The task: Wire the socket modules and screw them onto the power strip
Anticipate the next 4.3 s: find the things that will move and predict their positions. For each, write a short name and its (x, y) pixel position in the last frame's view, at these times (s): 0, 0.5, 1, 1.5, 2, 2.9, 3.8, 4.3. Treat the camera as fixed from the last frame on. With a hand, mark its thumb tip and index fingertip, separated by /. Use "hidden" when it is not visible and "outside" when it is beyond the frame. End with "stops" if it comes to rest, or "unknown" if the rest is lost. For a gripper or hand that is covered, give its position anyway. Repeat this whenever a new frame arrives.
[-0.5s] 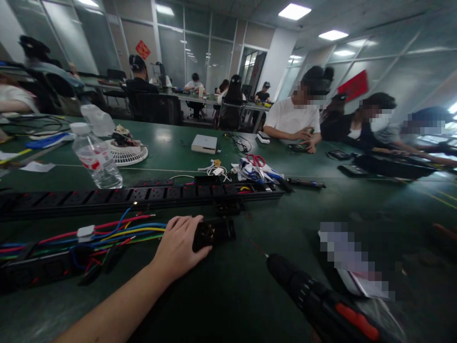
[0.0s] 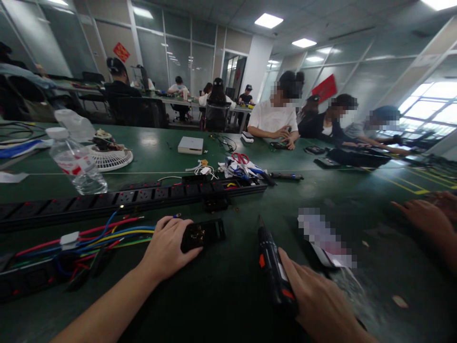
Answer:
black and orange cordless drill: (277, 272) (265, 250) (259, 241) stops
black socket module: (203, 234) (203, 234) (195, 239) (201, 237) (201, 235) (201, 241) (212, 242) (208, 242)
blue and yellow-green wire pair: (136, 232) (136, 232) (138, 231) (174, 235) (175, 232) (176, 240) (181, 236) (179, 237)
left hand: (197, 245)/(194, 225) (197, 246)/(194, 225) (194, 250)/(194, 229) (184, 236)/(187, 235) (182, 230)/(183, 234) (187, 237)/(182, 242) (186, 236)/(188, 238) (182, 239)/(188, 238)
right hand: (298, 286)/(280, 251) (266, 270)/(253, 231) (207, 236)/(201, 229) (216, 246)/(206, 233) (211, 245)/(202, 230) (202, 253)/(195, 233) (222, 252)/(210, 231) (198, 246)/(194, 232)

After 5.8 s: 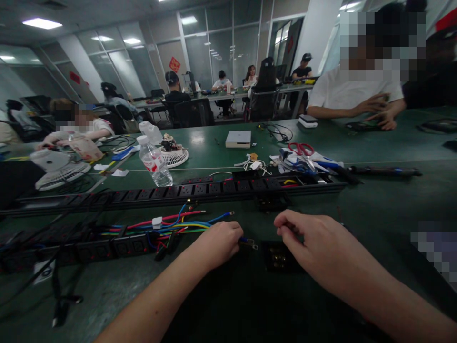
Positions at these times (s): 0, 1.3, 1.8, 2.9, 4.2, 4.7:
black socket module: (281, 256) (268, 254) (266, 253) (266, 256) stops
left hand: (235, 245)/(240, 244) (244, 242)/(245, 241) (241, 244)/(241, 242) (243, 240)/(241, 239) (244, 242)/(242, 242) (243, 246)/(243, 244)
right hand: (285, 230)/(278, 231) (273, 270)/(272, 248) (272, 269)/(268, 247) (271, 271)/(269, 250) (273, 267)/(268, 248) (273, 271)/(269, 253)

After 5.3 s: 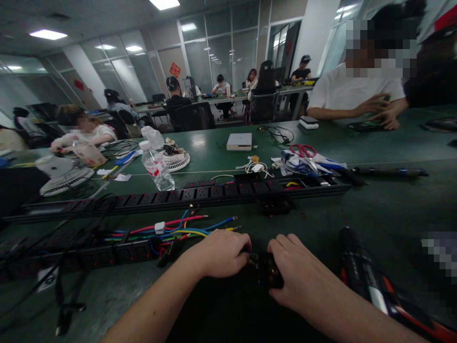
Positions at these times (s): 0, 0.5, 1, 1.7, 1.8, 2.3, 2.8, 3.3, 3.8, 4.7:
black socket module: (271, 271) (266, 271) (264, 272) (264, 268) (264, 268) (262, 269) (261, 271) (260, 270) (266, 269) (266, 269)
blue and yellow-green wire pair: (239, 252) (236, 254) (235, 253) (238, 252) (238, 252) (236, 253) (235, 255) (235, 253) (224, 246) (224, 246)
left hand: (245, 256)/(247, 253) (245, 256)/(248, 250) (243, 258)/(247, 252) (241, 254)/(247, 244) (242, 255)/(247, 245) (243, 258)/(246, 247) (240, 255)/(240, 259) (240, 257)/(243, 257) (241, 238)/(244, 235) (247, 248)/(245, 246)
right hand: (280, 284)/(272, 262) (273, 287)/(267, 266) (271, 287)/(264, 266) (269, 281)/(261, 258) (272, 282)/(262, 259) (263, 280)/(258, 262) (264, 283)/(256, 260) (261, 286)/(255, 263) (293, 254)/(272, 241) (275, 272)/(274, 269)

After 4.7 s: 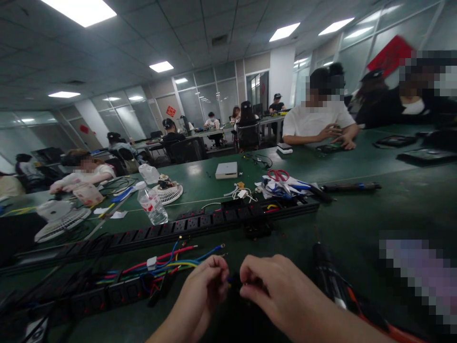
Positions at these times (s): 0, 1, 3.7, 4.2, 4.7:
black and orange cordless drill: (336, 288) (336, 288) hidden hidden (283, 307)
small metal screw: (228, 279) (210, 304) (196, 274) stops
left hand: (225, 271)/(225, 270) (206, 300)/(206, 325) (192, 274)/(198, 281) (191, 271)/(197, 282) (193, 273)/(198, 279)
right hand: (250, 291)/(245, 287) outside/(361, 289) unknown

